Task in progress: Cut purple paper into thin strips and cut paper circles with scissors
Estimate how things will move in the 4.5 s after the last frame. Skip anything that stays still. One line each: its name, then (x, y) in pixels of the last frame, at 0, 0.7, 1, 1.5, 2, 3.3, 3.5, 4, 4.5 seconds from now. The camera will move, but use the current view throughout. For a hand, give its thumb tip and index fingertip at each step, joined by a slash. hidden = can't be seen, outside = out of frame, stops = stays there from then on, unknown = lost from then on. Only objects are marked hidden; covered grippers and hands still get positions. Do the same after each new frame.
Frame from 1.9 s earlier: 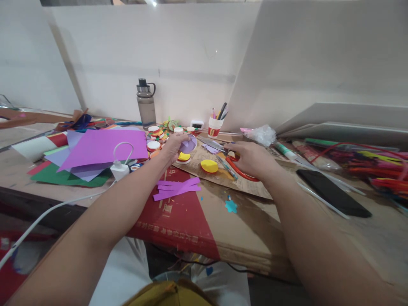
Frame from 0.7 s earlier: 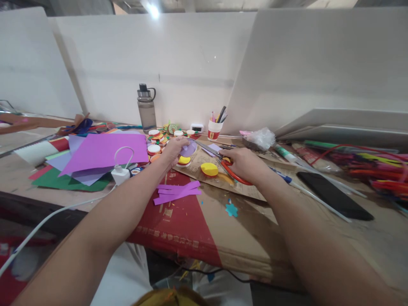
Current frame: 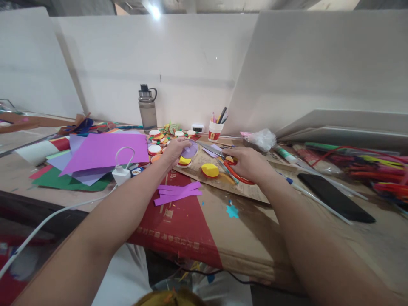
red and yellow handled scissors: (224, 159) (225, 159) (224, 159) (222, 160) (224, 159) (219, 150) (224, 148) (235, 142) (225, 151)
lavender paper circle with white backing: (190, 150) (190, 150) (190, 151) (189, 152) (190, 151) (206, 162) (203, 157) (206, 150) (192, 145)
left hand: (192, 145)/(189, 144) (193, 145)/(191, 144) (192, 146)/(188, 145) (192, 147)/(188, 147) (191, 146)/(188, 145) (208, 159)/(210, 159) (203, 158)/(204, 157) (206, 148)/(206, 148) (193, 140)/(192, 139)
right hand: (228, 161)/(220, 152) (228, 161)/(220, 153) (227, 163)/(219, 155) (225, 163)/(218, 155) (227, 161)/(220, 154) (218, 157)/(213, 142) (212, 158)/(213, 143) (223, 149)/(226, 134) (228, 157)/(220, 145)

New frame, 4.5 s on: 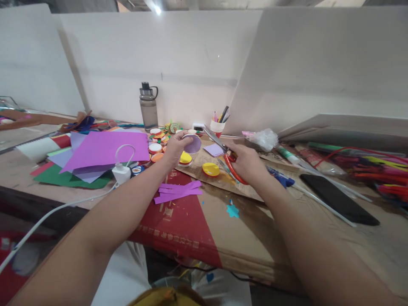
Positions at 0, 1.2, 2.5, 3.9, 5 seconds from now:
red and yellow handled scissors: (226, 150) (225, 157) (221, 158) stops
right hand: (229, 156)/(221, 144) (227, 161)/(219, 151) (225, 162)/(217, 152) (228, 162)/(221, 152) (226, 163)/(219, 155)

